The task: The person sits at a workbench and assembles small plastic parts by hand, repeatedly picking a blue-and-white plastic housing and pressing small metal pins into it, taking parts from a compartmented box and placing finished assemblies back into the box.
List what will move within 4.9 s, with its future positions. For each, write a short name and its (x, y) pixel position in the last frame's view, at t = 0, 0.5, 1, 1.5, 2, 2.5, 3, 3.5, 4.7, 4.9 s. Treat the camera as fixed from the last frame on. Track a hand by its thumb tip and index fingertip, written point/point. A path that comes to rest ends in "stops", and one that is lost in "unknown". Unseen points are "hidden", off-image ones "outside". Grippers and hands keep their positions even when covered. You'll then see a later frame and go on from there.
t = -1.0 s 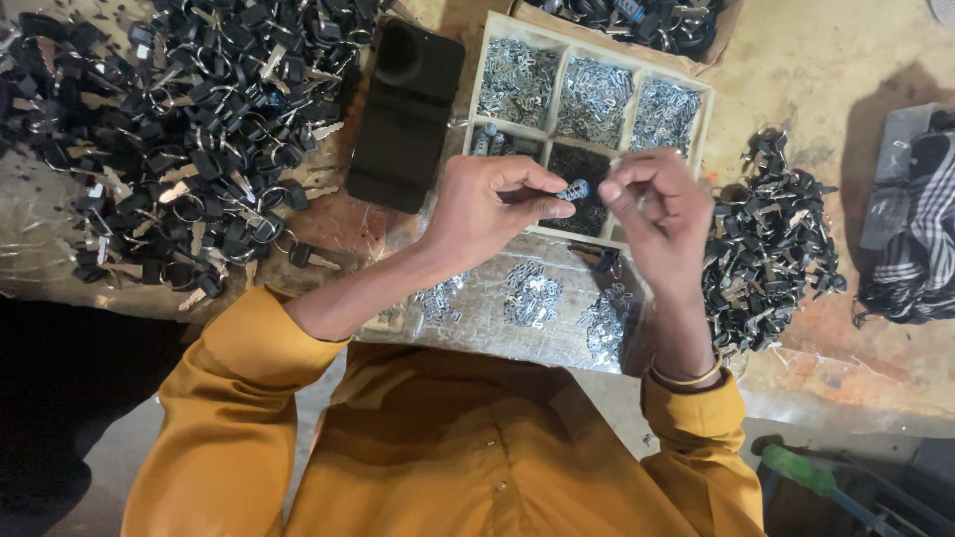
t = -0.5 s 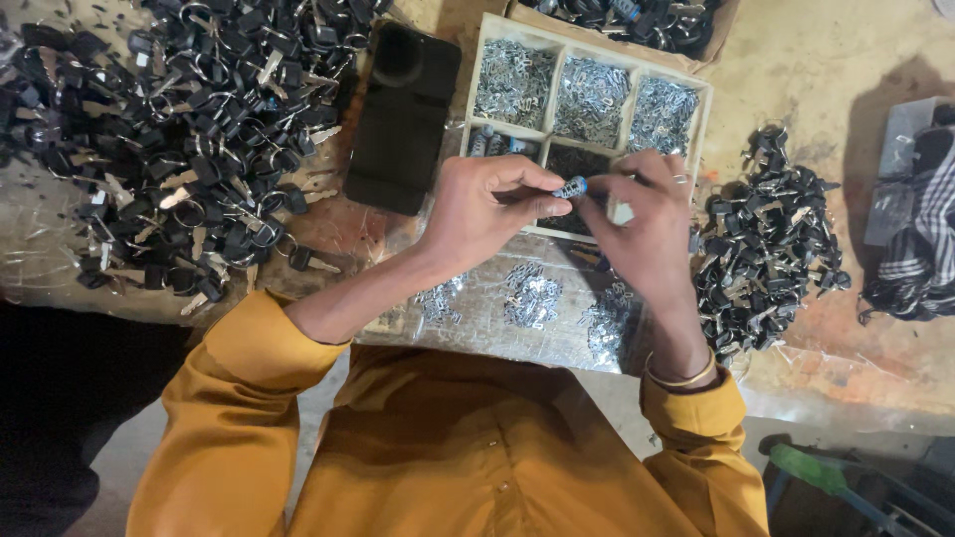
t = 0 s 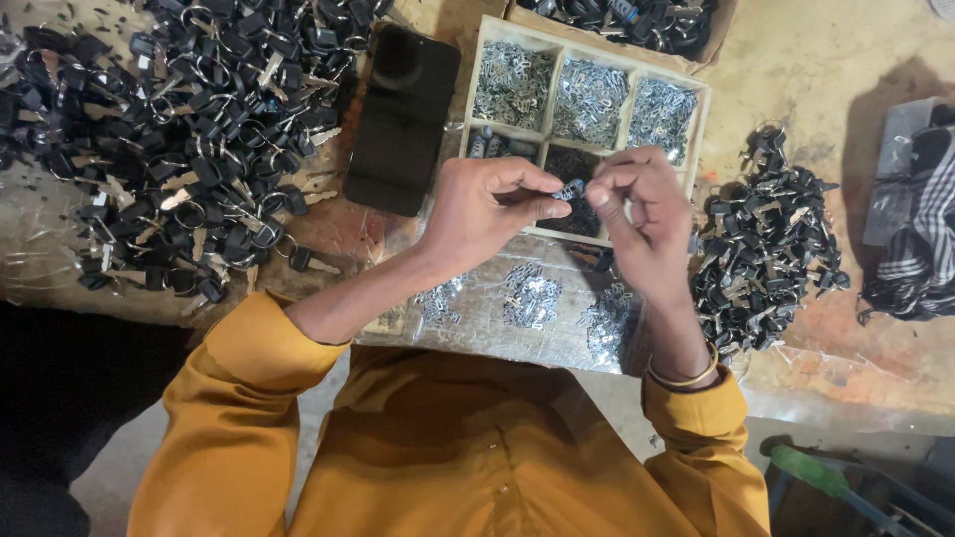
right hand: (590, 191)/(594, 183) (579, 197)/(582, 189) (574, 197)/(574, 187) (576, 199)/(578, 188) (573, 207)/(572, 197) (575, 204)/(580, 192) (606, 172)/(611, 170) (580, 193)/(584, 185) (579, 200)/(575, 183) (614, 199)/(594, 165)

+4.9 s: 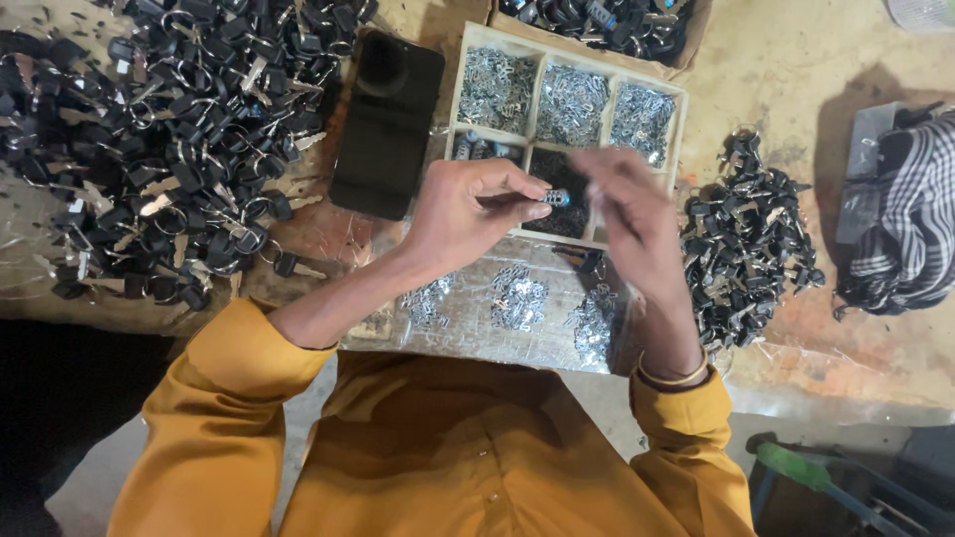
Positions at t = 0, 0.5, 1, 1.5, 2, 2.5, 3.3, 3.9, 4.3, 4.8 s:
small blue-tipped slotted cylinder housing: (554, 197) (556, 187) (440, 253) (488, 346) (494, 344) (489, 348) (491, 344) (493, 346) (436, 337) (441, 338)
left hand: (540, 210)/(542, 192) (545, 196)/(541, 181) (433, 267)/(422, 241) (475, 356)/(478, 336) (483, 358)/(485, 341) (476, 363)/(477, 344) (484, 359)/(482, 341) (485, 360)/(486, 344) (429, 348)/(424, 330) (434, 351)/(427, 334)
right hand: (598, 200)/(578, 168) (592, 271)/(595, 260) (455, 358)/(462, 323) (532, 346)/(533, 337) (505, 355)/(522, 346) (539, 369)/(562, 337) (529, 379)/(526, 370) (501, 357)/(511, 349) (461, 345)/(474, 317) (458, 362)/(481, 299)

